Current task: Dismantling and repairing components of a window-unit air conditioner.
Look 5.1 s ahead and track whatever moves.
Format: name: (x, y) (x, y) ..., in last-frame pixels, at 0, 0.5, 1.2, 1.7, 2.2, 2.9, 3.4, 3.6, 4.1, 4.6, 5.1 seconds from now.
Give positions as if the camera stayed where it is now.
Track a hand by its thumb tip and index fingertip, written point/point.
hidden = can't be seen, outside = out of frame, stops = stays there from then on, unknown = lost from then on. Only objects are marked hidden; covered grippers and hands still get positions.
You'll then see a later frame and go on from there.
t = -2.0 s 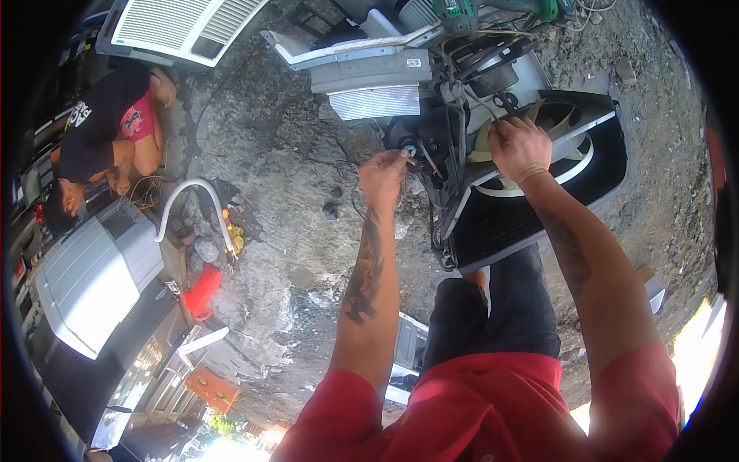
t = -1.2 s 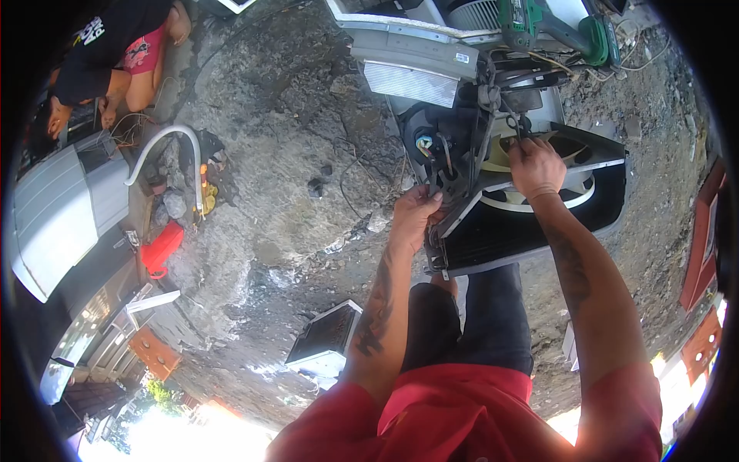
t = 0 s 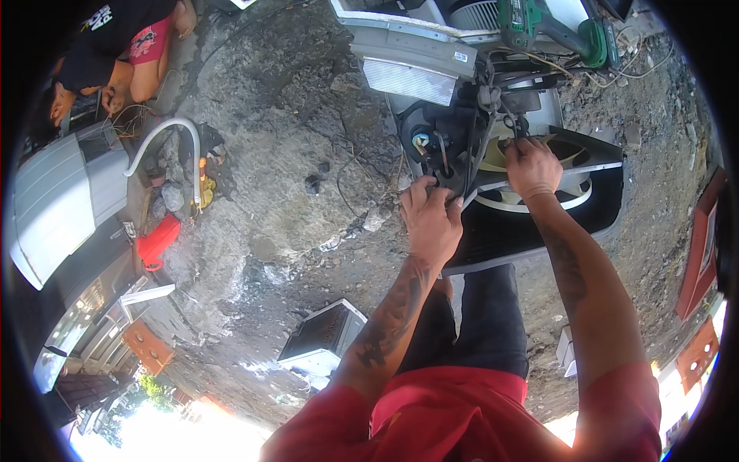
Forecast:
black wire harness with round connector: (516, 126) (517, 126) (516, 126) (518, 126) (515, 126) (512, 127) (519, 129) (514, 129) (508, 127) (514, 126) (530, 114)
left hand: (460, 201)/(452, 197) (461, 199)/(453, 199) (434, 175)/(431, 175) (433, 174)/(436, 174) (426, 161)/(431, 165) (418, 157)/(410, 133) (419, 153)/(410, 137) (397, 191)/(406, 198) (383, 251)/(380, 250) (397, 301)/(398, 308) (370, 355)/(372, 357)
right hand: (513, 141)/(518, 151) (513, 142)/(518, 150) (514, 141)/(520, 150) (516, 142)/(521, 150) (514, 141)/(521, 149) (515, 141)/(521, 148) (519, 142)/(524, 149) (519, 141)/(526, 149) (512, 141)/(518, 148) (511, 138)/(519, 146) (525, 121)/(524, 125)

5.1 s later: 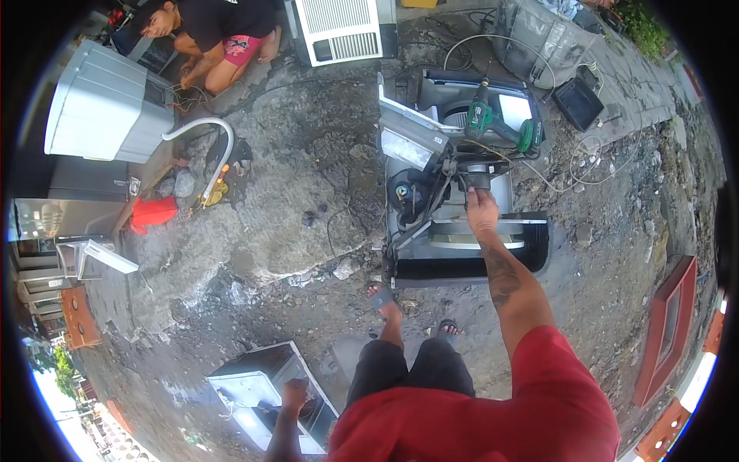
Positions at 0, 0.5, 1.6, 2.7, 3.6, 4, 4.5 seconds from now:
black plastic terminal cover: hidden hidden hidden (277, 407) (408, 369) (437, 375) (434, 338)
left hand: (305, 384)/(306, 388) (346, 391)/(342, 393) (349, 432)/(354, 435) (279, 407)/(285, 410) (400, 365)/(399, 368) (431, 375)/(426, 382) (333, 352)/(321, 347)
right hand: (466, 191)/(467, 197) (510, 334)/(515, 332) (465, 350)/(471, 344) (367, 339)/(379, 335) (412, 384)/(417, 370) (438, 386)/(443, 376) (435, 349)/(444, 336)

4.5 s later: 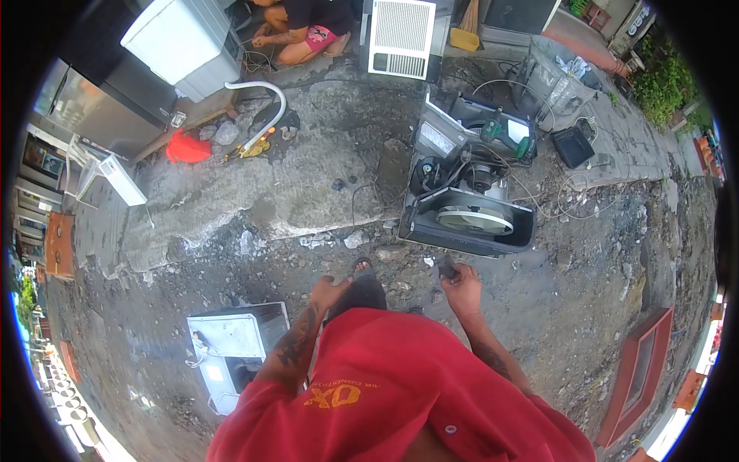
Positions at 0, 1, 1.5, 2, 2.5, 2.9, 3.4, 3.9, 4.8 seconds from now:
black plastic terminal cover: (447, 269) (487, 248) (496, 229) (481, 200) (437, 161) (445, 161) (458, 157) (463, 158) (506, 191)
left hand: (352, 280)/(336, 281) (427, 204)/(424, 211) (429, 208)/(423, 212) (430, 215)/(421, 216) (429, 217)/(422, 219) (430, 188)/(428, 197) (426, 192)/(424, 199) (423, 191)/(422, 198) (445, 185)/(439, 183)
right hand: (446, 279)/(456, 269) (493, 252)/(496, 253) (502, 231)/(504, 231) (487, 203)/(490, 202) (442, 168)/(443, 161) (450, 167)/(451, 160) (463, 164)/(465, 160) (469, 166)/(469, 164) (504, 197)/(511, 197)

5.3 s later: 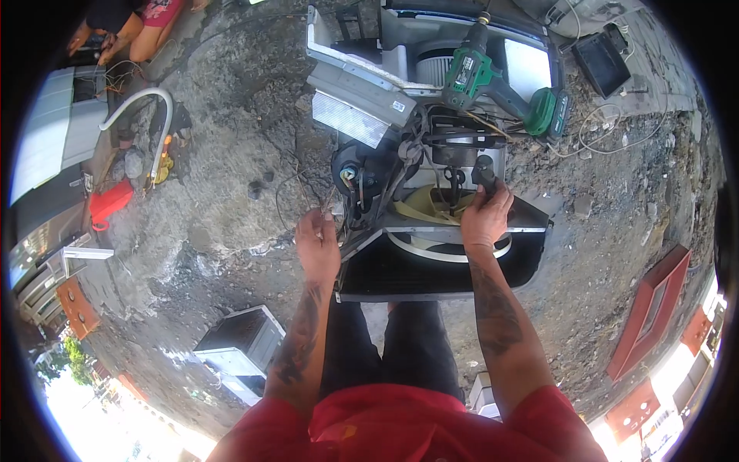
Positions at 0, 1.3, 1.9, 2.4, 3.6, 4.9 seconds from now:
black plastic terminal cover: (485, 174) (529, 185) (523, 167) (386, 195) (536, 38) hidden
black wire harness with round connector: (454, 178) (492, 173) (479, 178) hidden hidden hidden
left hand: (328, 215)/(322, 211) (440, 134)/(457, 145) (424, 141)/(443, 157) (344, 200)/(370, 209) (307, 227)/(309, 223) (301, 153)/(307, 161)
right hand: (483, 187)/(498, 181) (527, 206)/(535, 198) (517, 192)/(521, 176) (404, 225)/(397, 205) (520, 38)/(538, 45) (367, 188)/(362, 180)

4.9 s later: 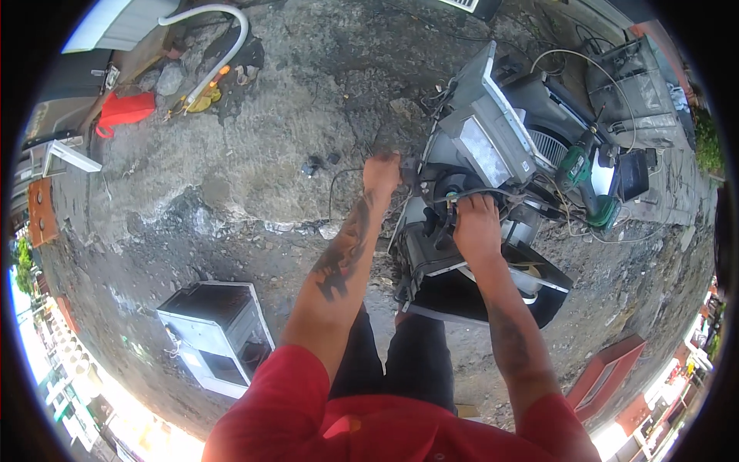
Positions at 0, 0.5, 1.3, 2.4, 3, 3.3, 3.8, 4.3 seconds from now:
yellow and black pliers: (177, 111) (177, 111) (177, 111) (181, 107) (183, 109) (235, 182) (370, 344) (387, 321)
left hand: (400, 155)/(399, 165) (345, 281)/(347, 284) (311, 362)/(315, 365) (232, 281)/(241, 285) (229, 290)/(239, 293) (222, 317)/(226, 309) (222, 339)/(221, 330) (344, 332)/(341, 308)
right hand: (463, 216)/(462, 208) (469, 196)/(471, 191) (456, 221)/(457, 203) (191, 110)/(193, 102) (187, 119)/(197, 108) (240, 202)/(261, 207) (357, 351)/(376, 343) (389, 342)/(396, 326)

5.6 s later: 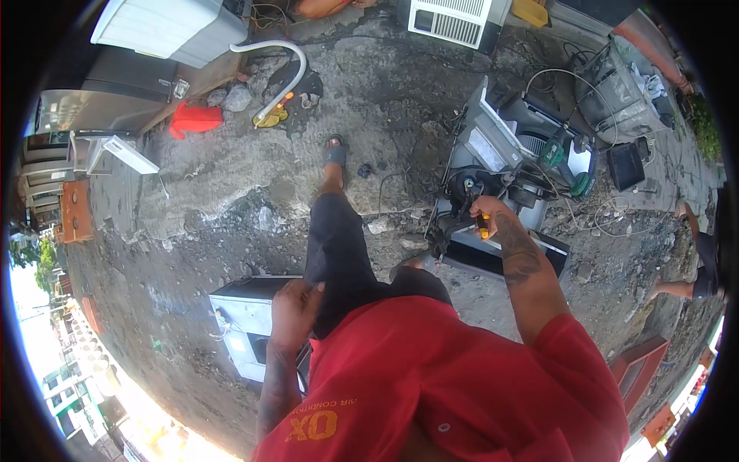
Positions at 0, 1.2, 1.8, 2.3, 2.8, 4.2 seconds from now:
yellow and black pliers: (482, 223) (477, 222) (496, 201) (496, 190) (499, 192) (481, 196)
left hand: (324, 287)/(309, 300) (344, 243)/(336, 245) stops
right hand: (469, 211)/(471, 215) (469, 212)/(471, 213) (488, 210)/(494, 206) (490, 203)/(497, 194) (495, 201)/(501, 191) (482, 216)/(494, 205)

